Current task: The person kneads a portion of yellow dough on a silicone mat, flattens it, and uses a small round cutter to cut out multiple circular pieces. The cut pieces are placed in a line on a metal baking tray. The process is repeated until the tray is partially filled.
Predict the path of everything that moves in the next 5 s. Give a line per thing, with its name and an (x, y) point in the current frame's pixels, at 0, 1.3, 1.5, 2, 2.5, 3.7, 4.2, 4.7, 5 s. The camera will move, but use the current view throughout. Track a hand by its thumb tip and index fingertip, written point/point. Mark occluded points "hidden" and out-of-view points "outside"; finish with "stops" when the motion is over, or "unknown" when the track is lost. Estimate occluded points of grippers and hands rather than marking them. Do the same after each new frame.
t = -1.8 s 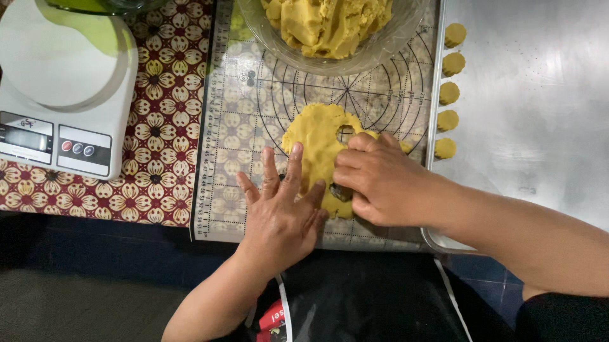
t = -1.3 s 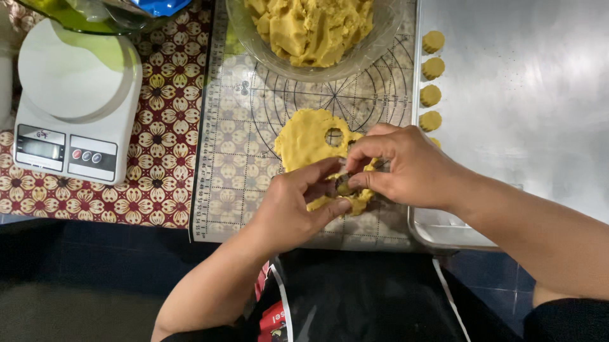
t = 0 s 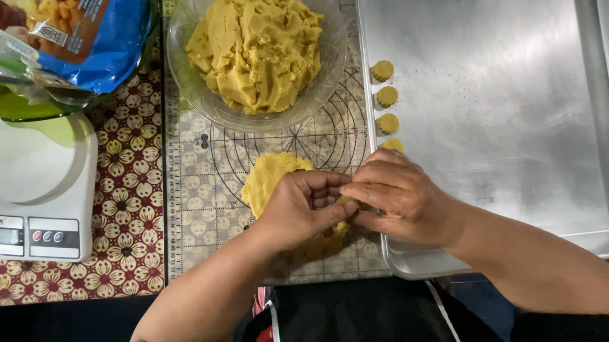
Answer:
small round metal cutter: (350, 205) hidden hidden (359, 180) hidden (348, 165) stops
round fluted yellow dough piece: (346, 203) hidden hidden (334, 178) (338, 185) (401, 195) (394, 201) stops
left hand: (357, 206)/(357, 183) (342, 189)/(350, 179) (344, 191)/(350, 174) (328, 172)/(335, 157) (346, 198)/(337, 149) (377, 225)/(371, 174) (389, 228)/(393, 206) (388, 235)/(391, 202) (387, 236)/(389, 202)
right hand: (340, 212)/(341, 195) (333, 209)/(336, 190) (331, 198)/(330, 187) (355, 185)/(353, 151) (362, 173)/(347, 161) (395, 195)/(395, 190) (390, 206)/(394, 194) (398, 221)/(405, 200) (395, 217)/(391, 200)

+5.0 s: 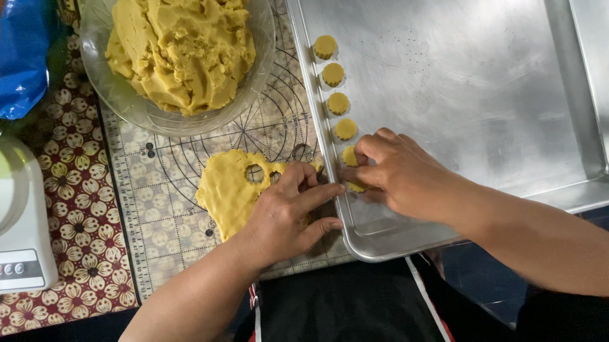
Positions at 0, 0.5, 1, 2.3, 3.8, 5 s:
small round metal cutter: (302, 153) (302, 153) (302, 153) (278, 180) (270, 225) (270, 210)
left hand: (345, 222)/(343, 187) (346, 223)/(342, 189) (250, 232)/(253, 185) (308, 298)/(246, 207) (242, 228)/(246, 217) (233, 224)/(224, 204)
right hand: (359, 199)/(354, 183) (358, 198)/(364, 185) (329, 186)/(308, 173) (281, 176)/(277, 174) (265, 208)/(266, 210) (266, 213)/(263, 212)

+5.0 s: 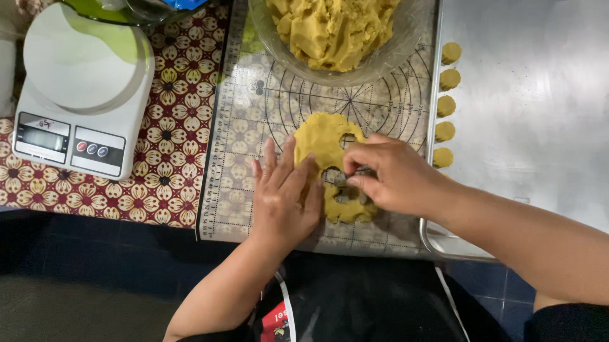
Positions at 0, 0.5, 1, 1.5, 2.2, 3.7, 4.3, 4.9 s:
small round metal cutter: (356, 178) (401, 153) hidden hidden (413, 150) (406, 163) (403, 159) (396, 174)
round fluted yellow dough piece: hidden (404, 157) (406, 133) (401, 130) (390, 137) (410, 151) (405, 126) (393, 133)
left hand: (316, 180)/(314, 158) (399, 159)/(396, 140) (394, 138)/(393, 133) (383, 140)/(382, 138) (388, 138)/(383, 139) (401, 168)/(404, 156) (394, 139)/(400, 131) (380, 126)/(386, 120)
right hand: (352, 179)/(349, 177) (400, 158)/(411, 147) (393, 154)/(411, 126) (398, 149)/(411, 135) (408, 161)/(408, 141) (392, 160)/(399, 147) (395, 163)/(398, 139) (399, 184)/(404, 173)

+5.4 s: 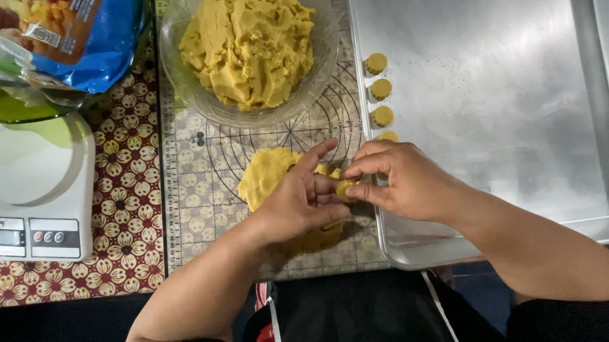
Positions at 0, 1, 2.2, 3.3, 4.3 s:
round fluted yellow dough piece: (346, 189) (400, 217) (400, 213) stops
left hand: (345, 216)/(337, 146) (390, 244)/(392, 228) (392, 241)/(390, 230) (385, 242)/(389, 228) (383, 238)/(388, 225)
right hand: (346, 192)/(346, 183) (393, 220)/(402, 211) (392, 227)/(398, 209) (403, 170)/(395, 165) (375, 175)/(402, 167)

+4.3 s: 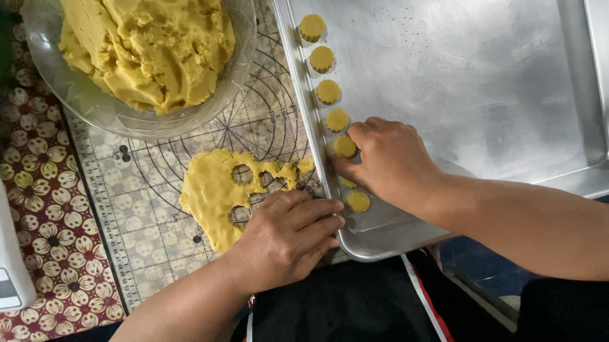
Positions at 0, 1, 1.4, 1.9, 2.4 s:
right hand: (334, 159)/(361, 146) (342, 191)/(367, 172) (341, 187)/(366, 171) (355, 206)/(386, 188) (356, 214)/(371, 202)

